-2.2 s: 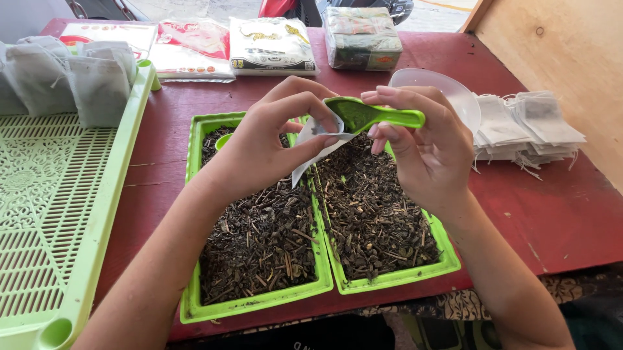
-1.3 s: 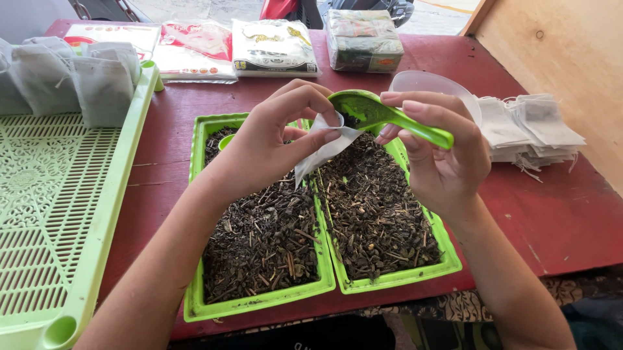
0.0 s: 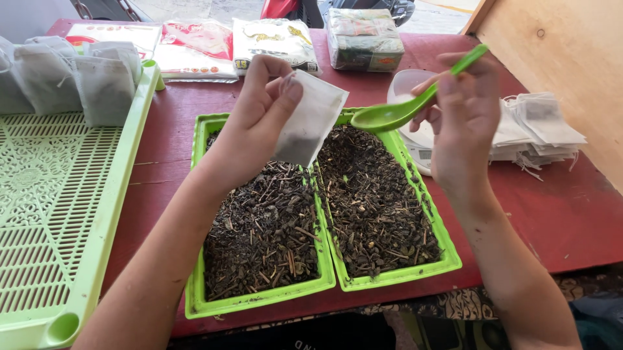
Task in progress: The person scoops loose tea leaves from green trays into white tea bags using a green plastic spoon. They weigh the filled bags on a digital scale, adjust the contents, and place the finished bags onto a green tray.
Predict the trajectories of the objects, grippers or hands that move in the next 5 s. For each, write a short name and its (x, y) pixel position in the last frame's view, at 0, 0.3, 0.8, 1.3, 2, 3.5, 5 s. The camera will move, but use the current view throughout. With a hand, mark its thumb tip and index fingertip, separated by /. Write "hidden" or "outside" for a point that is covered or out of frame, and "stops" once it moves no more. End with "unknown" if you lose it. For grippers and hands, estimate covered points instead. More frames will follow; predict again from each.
green plastic spoon: (414, 105) (375, 137) (362, 150) (363, 152) (370, 137) (362, 161) (394, 128)
white drawstring tea bag: (306, 119) (296, 109) (297, 109) (304, 111) (305, 109) (306, 111) (321, 123)
left hand: (298, 86)/(293, 86) (270, 72)/(267, 70) (275, 74)/(272, 72) (281, 75)/(276, 73) (296, 82)/(289, 81) (292, 80)/(286, 77) (318, 104)/(312, 98)
right hand: (445, 77)/(446, 65) (387, 107)/(385, 94) (365, 130)/(363, 125) (363, 127)/(365, 122) (373, 120)/(372, 122) (364, 139)/(365, 144) (412, 96)/(416, 96)

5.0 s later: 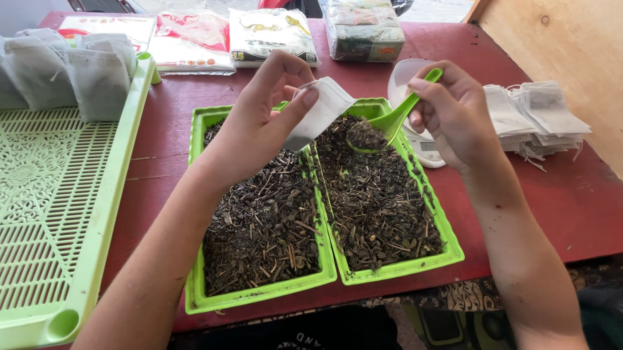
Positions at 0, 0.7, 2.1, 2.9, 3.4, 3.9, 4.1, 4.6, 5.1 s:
green plastic spoon: (393, 119) (406, 100) (366, 119) (377, 121) (378, 122) (379, 120) (381, 120) (392, 115) (402, 107)
white drawstring tea bag: (317, 114) (330, 129) (333, 138) (332, 142) (331, 141) (332, 146) (332, 147) (333, 147) (326, 135)
left hand: (315, 94)/(308, 88) (331, 119)/(330, 114) (343, 132)/(344, 124) (341, 132)/(340, 126) (339, 129)/(338, 120) (339, 128)/(340, 123) (340, 130)/(342, 123) (337, 128)/(345, 120) (328, 109)/(327, 104)
right hand: (412, 85)/(417, 85) (442, 64)/(448, 66) (381, 99)/(388, 98) (402, 77)/(399, 79) (403, 74)/(395, 79) (400, 74)/(390, 85) (402, 74)/(392, 84) (415, 67)/(399, 78) (425, 63)/(410, 77)

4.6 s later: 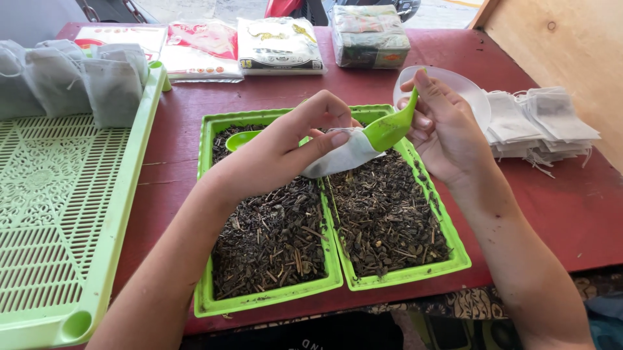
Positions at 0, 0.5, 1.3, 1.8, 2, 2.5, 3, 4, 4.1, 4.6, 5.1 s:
green plastic spoon: (397, 122) (407, 115) (385, 145) (357, 158) stops
white drawstring tea bag: (339, 155) (332, 142) (322, 127) (319, 120) (318, 119) (319, 120) (325, 122) (352, 110) (348, 102) (341, 108) (345, 99)
left hand: (343, 136)/(351, 128) (334, 117)/(333, 113) (316, 98)/(312, 97) (304, 88)/(301, 86) (304, 88)/(299, 85) (304, 86)/(299, 84) (309, 90)/(305, 89) (329, 127)/(329, 126) (326, 120)/(324, 121) (332, 132)/(338, 127) (328, 121)/(322, 123)
right hand: (420, 75)/(404, 86) (431, 71)/(415, 84) (397, 102)/(384, 90) (364, 127)/(363, 103) (364, 125)/(365, 101) (364, 130)/(355, 120) (359, 127)/(359, 137) (392, 103)/(391, 99) (383, 110)/(383, 106) (376, 120)/(378, 115) (379, 116)/(383, 112)

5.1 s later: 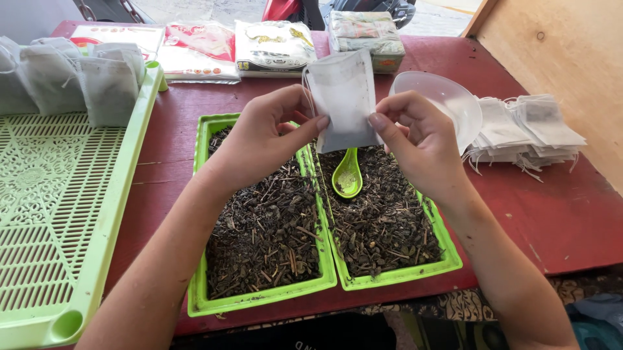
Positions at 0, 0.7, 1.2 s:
white drawstring tea bag: (343, 101) (354, 87) (352, 99)
left hand: (325, 123)/(319, 124) (331, 126)/(330, 113) (337, 138)/(341, 115)
right hand: (376, 119)/(379, 115) (370, 120)/(372, 111) (353, 142)/(346, 128)

